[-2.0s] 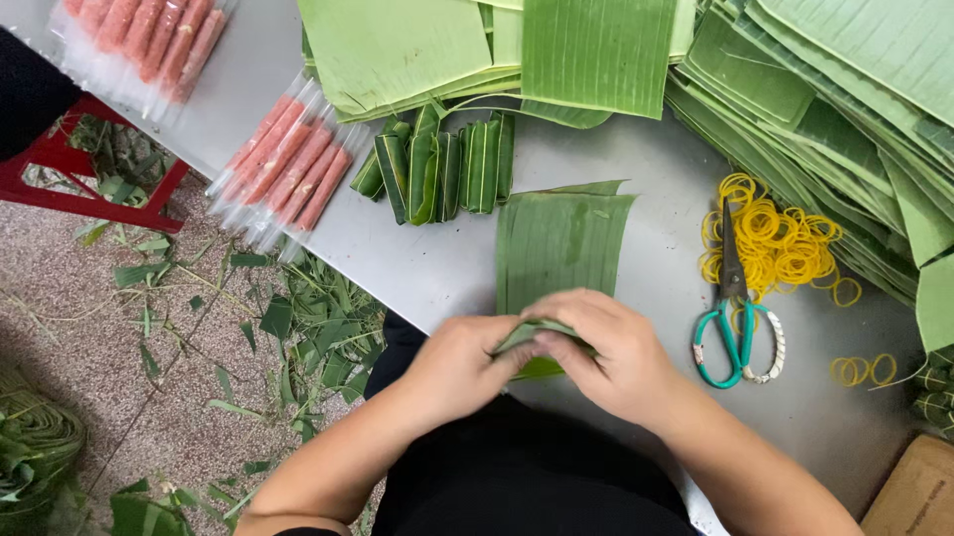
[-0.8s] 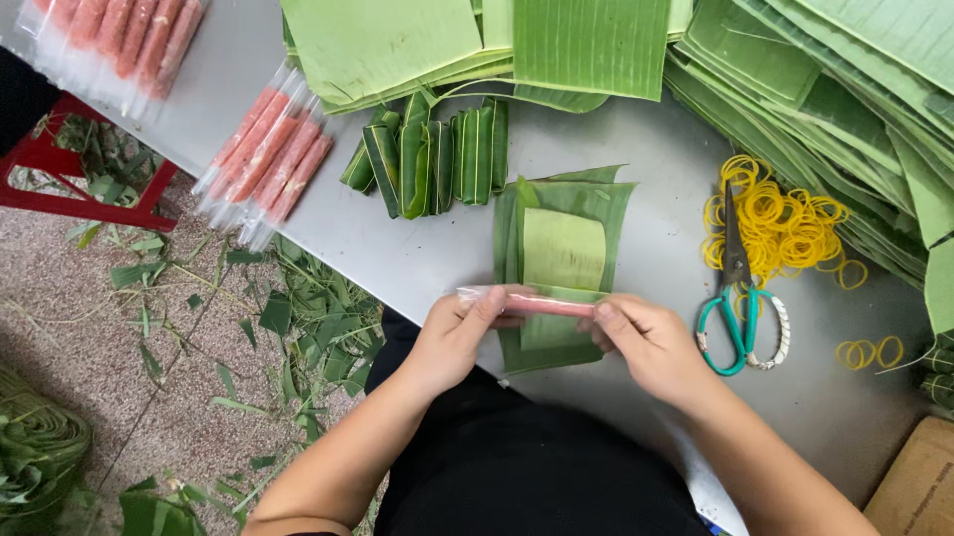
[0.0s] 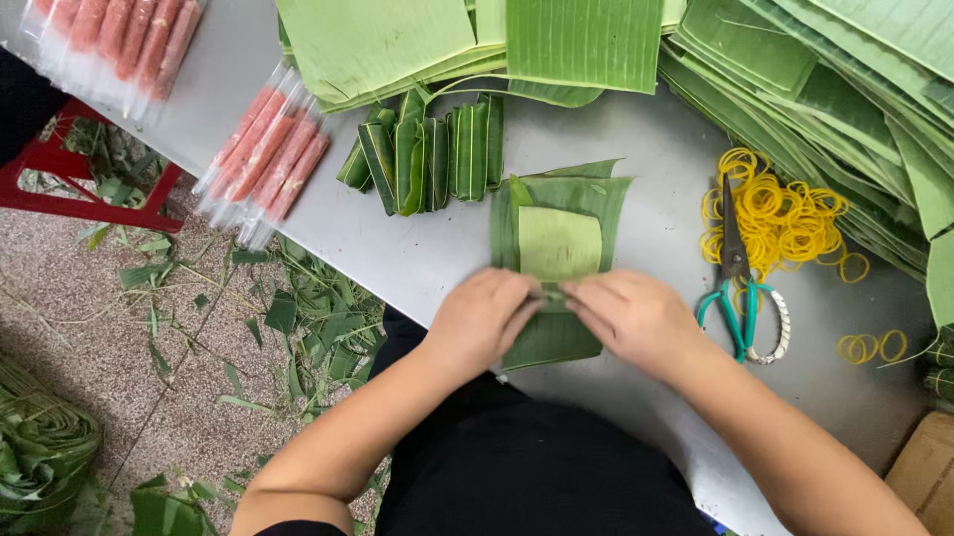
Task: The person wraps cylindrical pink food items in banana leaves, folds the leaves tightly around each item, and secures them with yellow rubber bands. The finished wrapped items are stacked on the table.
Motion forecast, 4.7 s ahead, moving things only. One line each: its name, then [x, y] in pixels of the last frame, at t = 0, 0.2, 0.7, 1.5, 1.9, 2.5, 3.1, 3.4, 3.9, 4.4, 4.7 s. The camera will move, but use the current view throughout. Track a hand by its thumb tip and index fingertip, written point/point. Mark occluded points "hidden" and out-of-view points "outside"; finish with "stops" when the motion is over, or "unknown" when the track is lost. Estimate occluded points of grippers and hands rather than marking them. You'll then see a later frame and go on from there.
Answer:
dark green banana leaf wrapper: [552, 339] [552, 339] [569, 323] [565, 236] [578, 232] [564, 243] [572, 228] [569, 230] [539, 307] [549, 309] [547, 315]
left hand: [542, 312]/[539, 292] [541, 313]/[537, 287] [538, 342]/[540, 320] [544, 286]/[555, 267] [552, 284]/[555, 255] [556, 294]/[563, 269] [556, 269]/[558, 226] [544, 255]/[555, 214] [553, 332]/[558, 291] [554, 357]/[556, 256] [544, 371]/[550, 274]
right hand: [570, 312]/[568, 292] [572, 312]/[571, 286] [570, 280]/[562, 253] [572, 302]/[573, 284] [559, 324]/[558, 290] [579, 309]/[576, 281] [586, 273]/[580, 244] [574, 258]/[579, 221] [569, 298]/[553, 256] [550, 373]/[548, 308] [554, 367]/[548, 296]

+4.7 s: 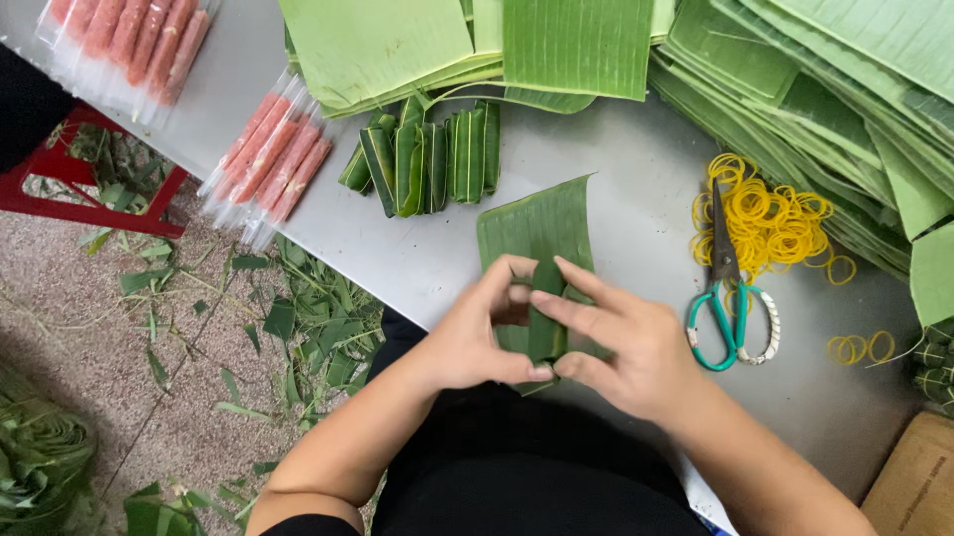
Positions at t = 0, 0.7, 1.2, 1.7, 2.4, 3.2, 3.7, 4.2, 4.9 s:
dark green banana leaf wrapper: [547, 316] [563, 332] [574, 343] [586, 355] [572, 341] [543, 296] [517, 296] [576, 299] [483, 245]
yellow rubber band: hidden hidden hidden hidden [737, 252] [540, 299] [558, 329] [566, 307] hidden
left hand: [544, 371]/[550, 275] [529, 342]/[592, 351] [554, 387]/[582, 293] [588, 394]/[580, 303] [569, 410]/[564, 277] [543, 354]/[538, 240] [545, 335]/[494, 233] [594, 360]/[558, 249] [489, 302]/[470, 193]
right hand: [553, 367]/[548, 296] [549, 356]/[549, 330] [595, 309]/[576, 293] [623, 316]/[589, 302] [740, 269]/[740, 265] [556, 372]/[573, 371] [665, 384]/[608, 375] [593, 363]/[571, 308] [579, 232]/[581, 201]

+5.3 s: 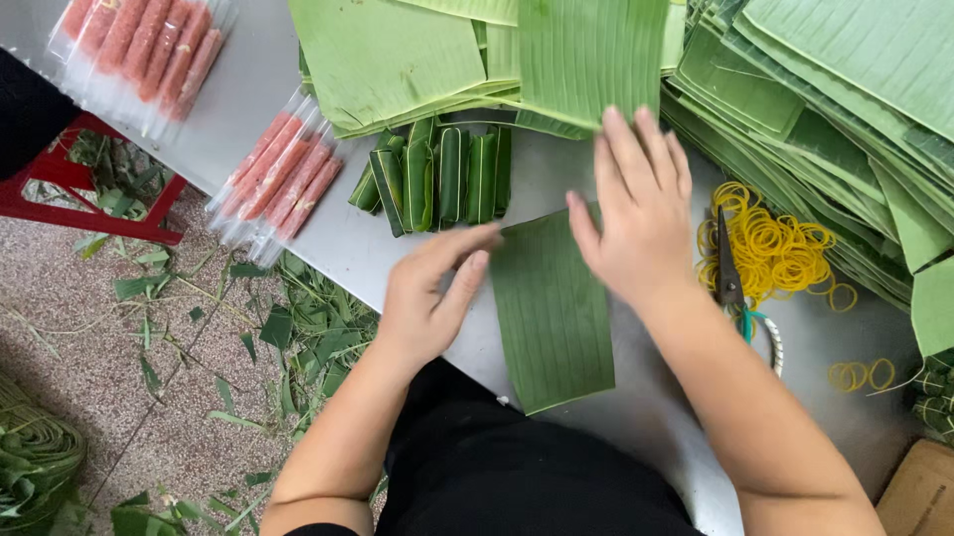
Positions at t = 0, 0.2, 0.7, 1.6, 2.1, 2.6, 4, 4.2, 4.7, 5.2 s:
bright green banana leaf sheet: [590, 63] [502, 177] [450, 215] [491, 218] [532, 214] [508, 284] [222, 231] [529, 339] [563, 359] [579, 329]
small curved banana leaf scrap: [555, 127] [555, 127] [554, 134] outside [545, 318] hidden hidden hidden hidden hidden
left hand: [477, 257]/[486, 214] [416, 205]/[482, 195] [429, 251]/[436, 224] [432, 232]/[461, 208] [532, 307]/[555, 285] [450, 239]/[470, 224] [335, 302]/[344, 248] [512, 394]/[529, 376] [553, 357]/[573, 339] [547, 334]/[561, 339]
right hand: [569, 205]/[592, 142] [543, 334]/[536, 310] [567, 143]/[585, 122] [775, 500]/[744, 495] [589, 296]/[618, 275] [663, 341]/[635, 366] [501, 419]/[489, 318] [516, 369]/[512, 312] [568, 329]/[554, 301] [557, 317]/[550, 291]

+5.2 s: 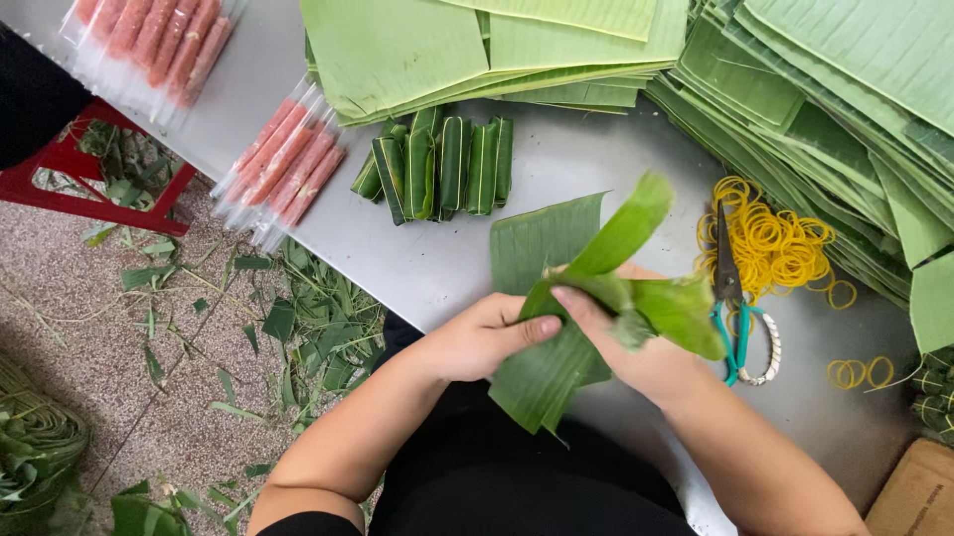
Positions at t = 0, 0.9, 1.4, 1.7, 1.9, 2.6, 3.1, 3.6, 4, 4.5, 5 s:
pink sausage in plastic sleeve: [313, 186] [313, 186] [333, 164] [335, 173] [448, 257] [563, 313] [561, 269] [559, 288] stops
bright green banana leaf sheet: [581, 316] [541, 373] [555, 288] [559, 281] [561, 280] [565, 283] [572, 267] [567, 281] stops
left hand: [548, 322]/[562, 327] [556, 372]/[544, 370] [334, 184]/[316, 168] [344, 192]/[320, 170] [453, 284]/[447, 260] [523, 319]/[512, 317] [546, 347]/[549, 310] [531, 296]/[528, 281] [552, 353]/[558, 289] [547, 310]/[555, 288] [539, 332]/[538, 302]
right hand: [560, 303]/[553, 277] [551, 334]/[570, 326] [563, 356]/[536, 325] [547, 342]/[527, 314] [537, 364]/[541, 304] [583, 334]/[596, 333] [569, 350]/[573, 315] [587, 326]/[578, 311] [581, 356]/[575, 307] [580, 325]/[574, 289] [586, 331]/[564, 292]

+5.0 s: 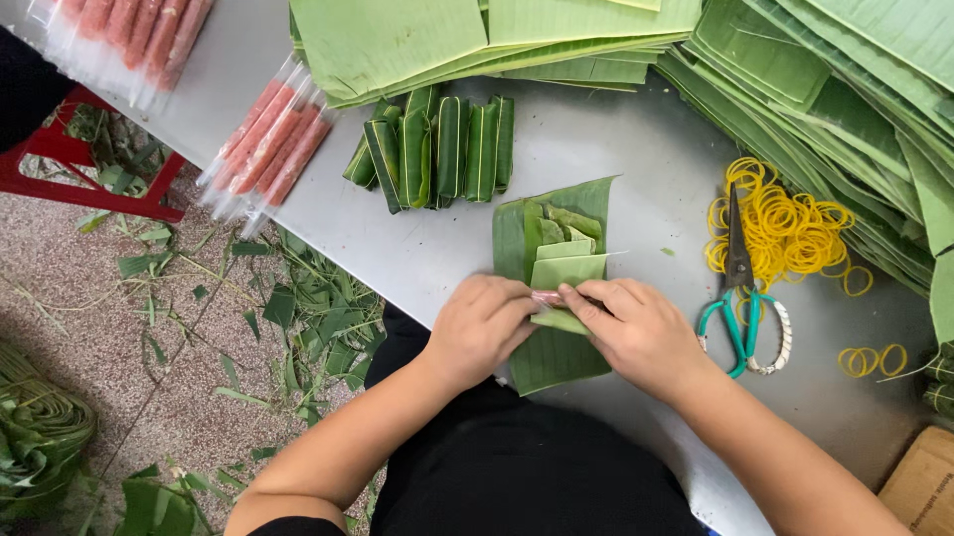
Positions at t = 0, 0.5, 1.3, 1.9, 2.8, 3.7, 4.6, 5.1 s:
dark green banana leaf wrapper: [556, 354] [556, 354] [558, 318] [560, 243] [559, 235] [543, 275] [558, 333] [556, 336]
pink sausage in plastic sleeve: [547, 298] [537, 294] [519, 288] hidden hidden hidden hidden hidden
bright green banana leaf sheet: [565, 271] [555, 271] [546, 270] [543, 274] hidden hidden hidden hidden
left hand: [535, 328]/[534, 299] [547, 305]/[541, 291] [537, 400]/[557, 371] [543, 347]/[547, 309] [547, 287]/[545, 268] [541, 286]/[538, 249] [537, 392]/[554, 263] [557, 366]/[560, 296]
right hand: [585, 327]/[561, 288] [577, 313]/[572, 296] [577, 306]/[565, 277] [569, 331]/[560, 304] [567, 301]/[568, 281] [576, 289]/[575, 236] [560, 389]/[562, 307] [543, 378]/[547, 326]

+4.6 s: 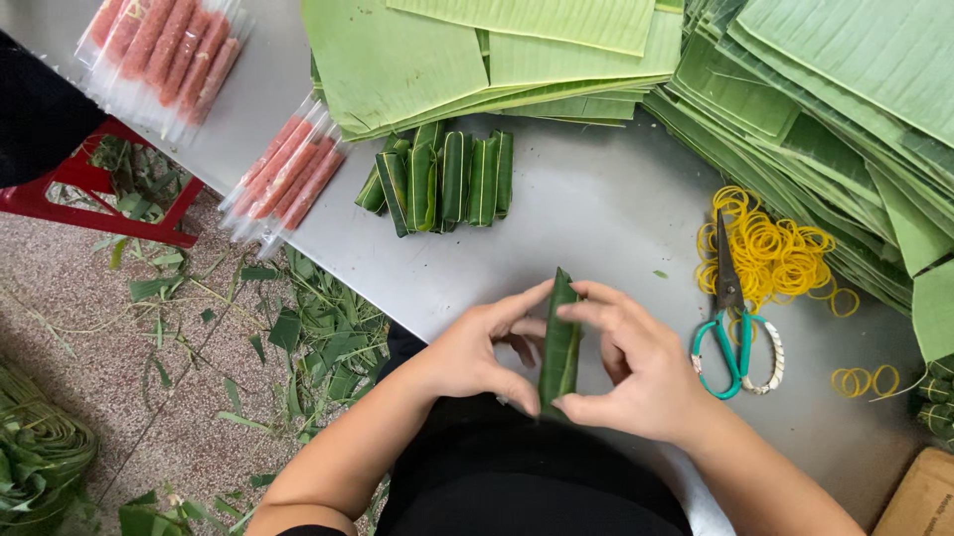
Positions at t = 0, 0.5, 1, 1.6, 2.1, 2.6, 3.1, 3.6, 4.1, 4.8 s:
dark green banana leaf wrapper: [560, 342] [560, 345] [575, 354] [591, 364] [579, 349] [582, 350] [574, 383] [544, 312] [535, 363] [546, 377]
yellow rubber band: hidden hidden hidden hidden hidden [819, 254] [617, 316] [542, 313] [545, 352] [568, 387]
left hand: [541, 400]/[557, 278] [560, 375]/[562, 310] [548, 337]/[580, 355] [574, 391]/[602, 314] [589, 402]/[571, 294] [579, 411]/[573, 288] [557, 432]/[576, 311] [546, 371]/[551, 270] [557, 382]/[506, 319] [535, 447]/[565, 307]
right hand: [563, 398]/[565, 318] [547, 385]/[551, 335] [550, 354]/[555, 322] [609, 325]/[595, 318] [720, 270]/[727, 261] [814, 279]/[813, 277] [614, 330]/[603, 329] [560, 372]/[562, 362] [630, 327]/[586, 309] [582, 343]/[551, 335]

